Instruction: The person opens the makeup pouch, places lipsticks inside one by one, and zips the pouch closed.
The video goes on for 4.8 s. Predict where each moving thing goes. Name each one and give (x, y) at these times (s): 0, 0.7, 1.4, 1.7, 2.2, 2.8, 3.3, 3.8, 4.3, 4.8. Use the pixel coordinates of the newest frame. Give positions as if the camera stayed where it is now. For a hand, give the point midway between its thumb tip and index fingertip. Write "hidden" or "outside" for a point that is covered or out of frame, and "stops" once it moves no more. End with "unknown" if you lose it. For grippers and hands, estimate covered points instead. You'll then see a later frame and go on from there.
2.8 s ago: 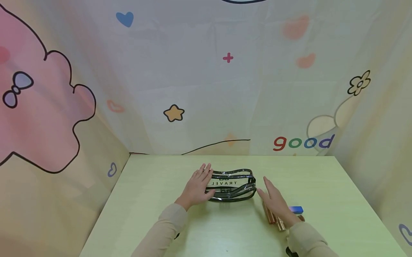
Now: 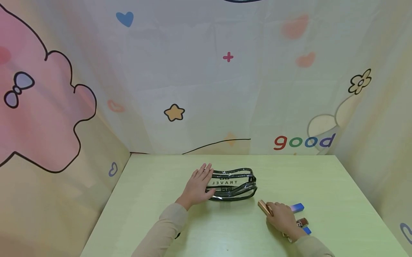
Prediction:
rose-gold lipstick tube: (265, 209) (266, 205) (273, 199) (273, 195) (273, 187) (265, 178) (252, 173) (237, 175) (225, 180) (219, 181)
right hand: (266, 205) (267, 201) (273, 195) (274, 192) (273, 185) (265, 176) (254, 173) (239, 174) (230, 177) (224, 178)

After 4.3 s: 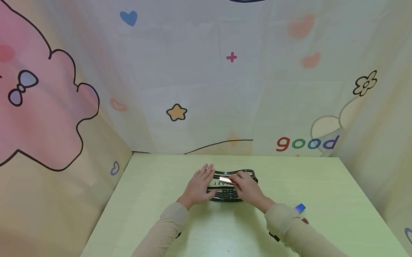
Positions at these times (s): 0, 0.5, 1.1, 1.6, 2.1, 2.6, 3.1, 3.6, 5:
rose-gold lipstick tube: (227, 181) (221, 182) (219, 186) hidden hidden hidden hidden hidden hidden
right hand: (232, 178) (226, 179) (224, 181) (224, 183) (226, 182) (226, 183) (233, 179) (242, 175) (283, 186)

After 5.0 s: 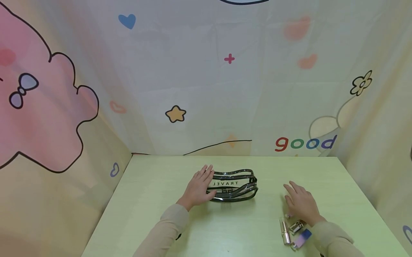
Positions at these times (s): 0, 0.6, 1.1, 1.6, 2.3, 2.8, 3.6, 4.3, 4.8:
blue-pink gradient lipstick: (296, 210) (296, 210) (296, 210) (293, 212) (291, 211) (290, 209) (292, 201) (285, 193) (280, 187)
right hand: (281, 186) (288, 196) (288, 200) (287, 204) (288, 206) (291, 204) (292, 197) (285, 190) (280, 184)

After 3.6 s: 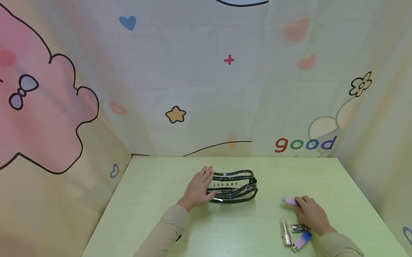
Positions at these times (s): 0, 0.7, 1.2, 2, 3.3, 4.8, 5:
blue-pink gradient lipstick: (292, 202) (284, 194) (280, 188) (271, 179) (246, 176) (229, 182) (227, 183)
right hand: (292, 198) (285, 191) (280, 185) (272, 177) (248, 174) (232, 178) (231, 179)

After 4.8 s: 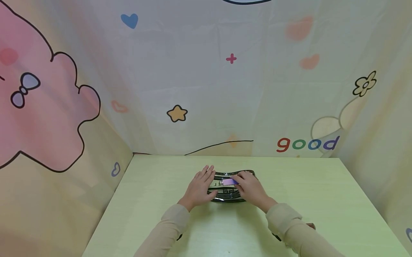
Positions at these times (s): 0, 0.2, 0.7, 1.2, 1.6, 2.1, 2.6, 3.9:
blue-pink gradient lipstick: (230, 182) (229, 183) (228, 185) (227, 185) (227, 185) (225, 191) stops
right hand: (233, 178) (232, 179) (232, 180) (233, 179) (234, 179) (235, 181) (235, 182) (246, 182)

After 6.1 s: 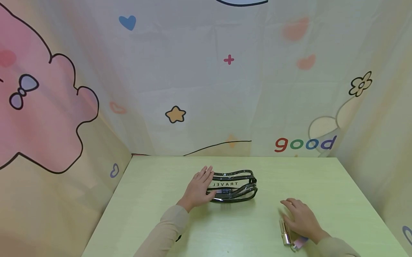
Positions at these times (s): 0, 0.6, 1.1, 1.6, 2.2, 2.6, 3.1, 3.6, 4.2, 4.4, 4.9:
brown and silver lipstick: (303, 226) (303, 226) (303, 226) (299, 226) (298, 224) (297, 223) (298, 221) (297, 216) (292, 208) (291, 205) (287, 195)
right hand: (279, 203) (287, 208) (291, 213) (293, 216) (296, 217) (296, 217) (297, 216) (295, 212) (291, 205) (290, 202) (286, 193)

